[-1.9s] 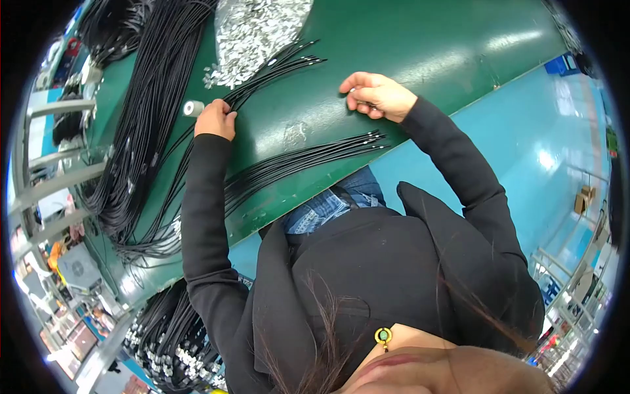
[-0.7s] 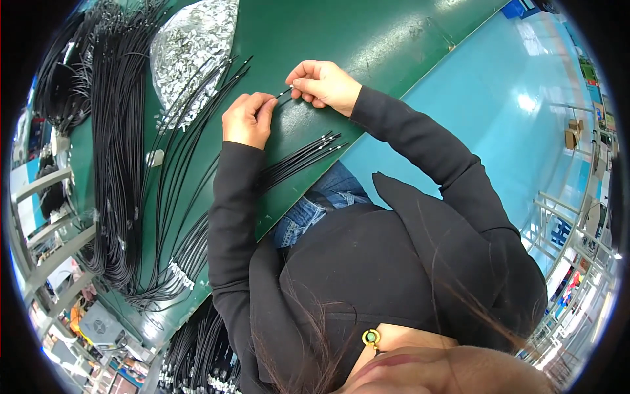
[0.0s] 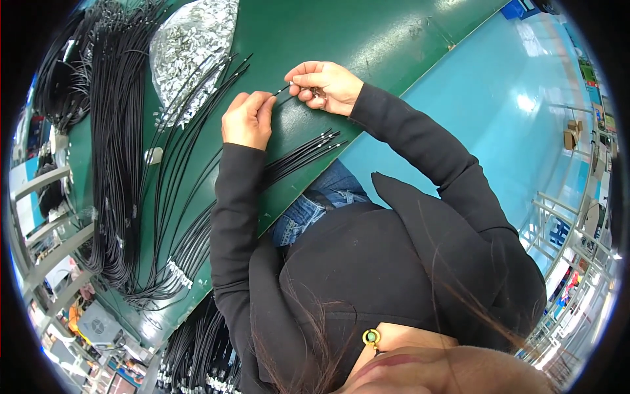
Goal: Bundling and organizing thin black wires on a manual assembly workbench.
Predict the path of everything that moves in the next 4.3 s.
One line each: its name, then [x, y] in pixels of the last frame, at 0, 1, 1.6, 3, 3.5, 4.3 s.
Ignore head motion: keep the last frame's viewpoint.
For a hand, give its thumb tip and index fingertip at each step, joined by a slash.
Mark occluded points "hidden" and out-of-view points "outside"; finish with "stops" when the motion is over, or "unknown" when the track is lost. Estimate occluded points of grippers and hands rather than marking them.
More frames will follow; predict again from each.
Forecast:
thin black wire: [199, 183] [207, 186] [209, 183] [199, 196] [196, 196] [226, 194]
left hand: [269, 100]/[268, 97] [274, 97]/[271, 96] [276, 102]/[274, 99] [253, 125]/[251, 124] [165, 246]/[163, 245] [217, 155]/[213, 149]
right hand: [293, 79]/[288, 81] [294, 78]/[291, 86] [291, 100]/[304, 86] [288, 91]/[298, 94] [299, 104]/[309, 101] [303, 86]/[294, 86]

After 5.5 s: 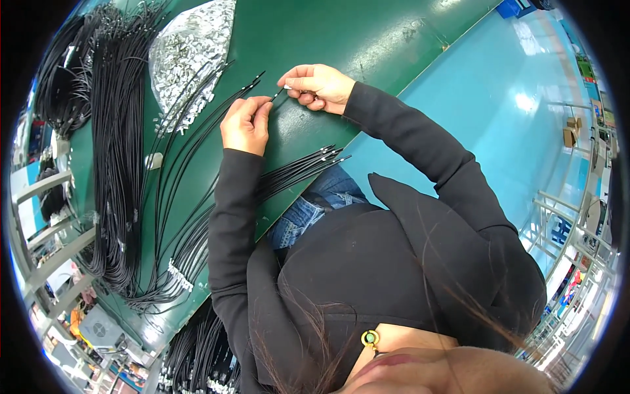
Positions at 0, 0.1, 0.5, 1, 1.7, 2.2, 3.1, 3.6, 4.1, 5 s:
thin black wire: [207, 195] [207, 195] [211, 196] [212, 198] [213, 190] [207, 192] [195, 189] [223, 191] [221, 199] [221, 199]
handful of small metal sleeves: [311, 96] [311, 96] [305, 99] [298, 102] hidden hidden hidden hidden hidden [313, 98]
left hand: [267, 106]/[267, 100] [268, 106]/[268, 101] [270, 107]/[269, 105] [273, 103]/[268, 98] [276, 108]/[274, 102] [277, 109]/[279, 103] [204, 181]/[203, 179] [165, 250]/[164, 248] [179, 194]/[175, 190] [276, 104]/[275, 100]
right hand: [286, 81]/[283, 88] [285, 83]/[281, 89] [276, 88]/[279, 95] [280, 85]/[277, 97] [290, 99]/[292, 94] [286, 106]/[287, 96] [305, 108]/[313, 109] [316, 119]/[324, 115] [328, 126]/[327, 124] [297, 86]/[289, 87]

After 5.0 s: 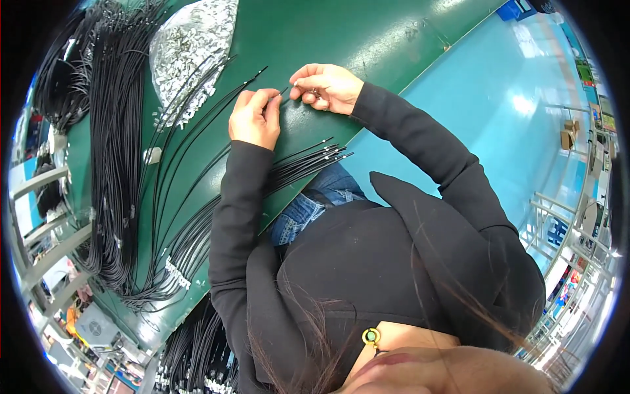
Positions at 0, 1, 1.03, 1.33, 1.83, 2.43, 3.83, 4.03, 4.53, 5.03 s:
thin black wire: [202, 173] [206, 174] [207, 173] [209, 170] [211, 169] [209, 171] [175, 212] [183, 219] [188, 218] [197, 210]
left hand: [279, 99]/[277, 95] [280, 104]/[272, 92] [281, 104]/[273, 92] [276, 99]/[273, 97] [279, 105]/[277, 102] [278, 108]/[278, 104] [168, 222]/[166, 221] [165, 245]/[162, 243] [166, 250]/[163, 247] [166, 249]/[164, 248]
right hand: [299, 82]/[292, 83] [276, 91]/[276, 99] [275, 92]/[275, 100] [287, 87]/[281, 97] [295, 91]/[282, 91] [292, 92]/[278, 94] [311, 97]/[314, 100] [322, 103]/[327, 105] [325, 110]/[329, 110] [324, 113]/[327, 111]

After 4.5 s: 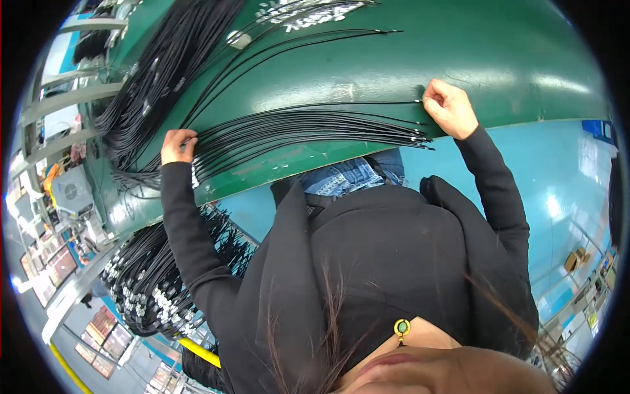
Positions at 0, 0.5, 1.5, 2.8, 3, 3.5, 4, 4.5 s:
thin black wire: [264, 111] [279, 109] [262, 115] [400, 99] stops
left hand: [189, 141]/[188, 136] [190, 140]/[189, 137] [188, 144]/[187, 140] [384, 32]/[387, 30] [387, 42]/[391, 40] [387, 45]/[391, 42] [385, 47]/[389, 43] [383, 54]/[388, 52]
right hand: [428, 100]/[431, 102] [426, 102]/[428, 102] [429, 107]/[432, 106] [418, 38]/[408, 40] [417, 38]/[406, 42] [416, 36]/[408, 44] [409, 55]/[412, 49] [408, 45]/[402, 48]

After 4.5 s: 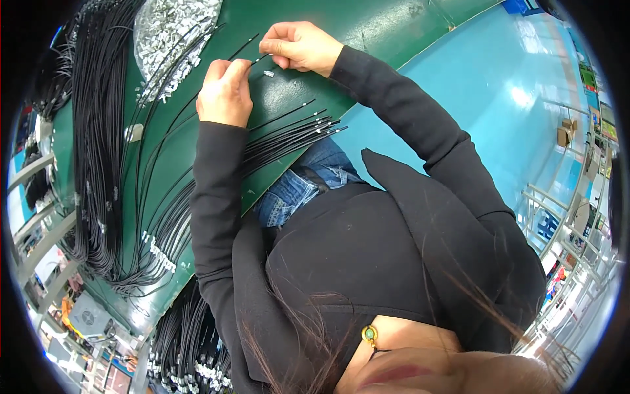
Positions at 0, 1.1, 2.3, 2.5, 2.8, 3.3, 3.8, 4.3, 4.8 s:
thin black wire: [179, 126] [143, 184] [185, 133] [186, 131] [191, 132] [162, 157] [171, 175] [199, 159] [196, 162]
left hand: [247, 71]/[249, 65] [258, 55]/[253, 55] [250, 70]/[247, 69] [251, 72]/[248, 70] [263, 71]/[260, 65] [271, 65]/[266, 62] [149, 209]/[149, 208] [147, 238]/[146, 235] [194, 126]/[187, 114]
right hand: [263, 46]/[263, 52] [271, 60]/[277, 55] [273, 45]/[268, 51] [272, 47]/[269, 52] [269, 55]/[267, 56] [282, 53]/[282, 57] [307, 62]/[309, 64] [325, 94]/[330, 91] [313, 66]/[303, 59]

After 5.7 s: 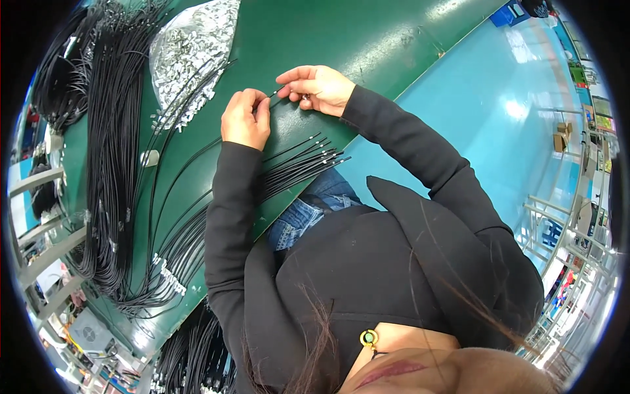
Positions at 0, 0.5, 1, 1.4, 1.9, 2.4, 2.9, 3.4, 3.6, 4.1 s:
thin black wire: [189, 162] [193, 167] [196, 167] [198, 160] [198, 163] [200, 163] [187, 161] [172, 186] [184, 193] [186, 215]
left hand: [264, 99]/[261, 100] [270, 102]/[267, 103] [273, 105]/[270, 103] [274, 100]/[273, 95] [273, 103]/[273, 100] [279, 101]/[279, 96] [281, 103]/[278, 101] [220, 152]/[216, 152] [167, 211]/[165, 211] [154, 245]/[152, 244]
right hand: [288, 82]/[282, 85] [284, 75]/[287, 85] [272, 88]/[272, 94] [287, 87]/[282, 92] [291, 68]/[282, 91] [276, 81]/[269, 102] [282, 94]/[285, 99] [293, 94]/[299, 98] [301, 92]/[307, 96] [326, 113]/[332, 113]

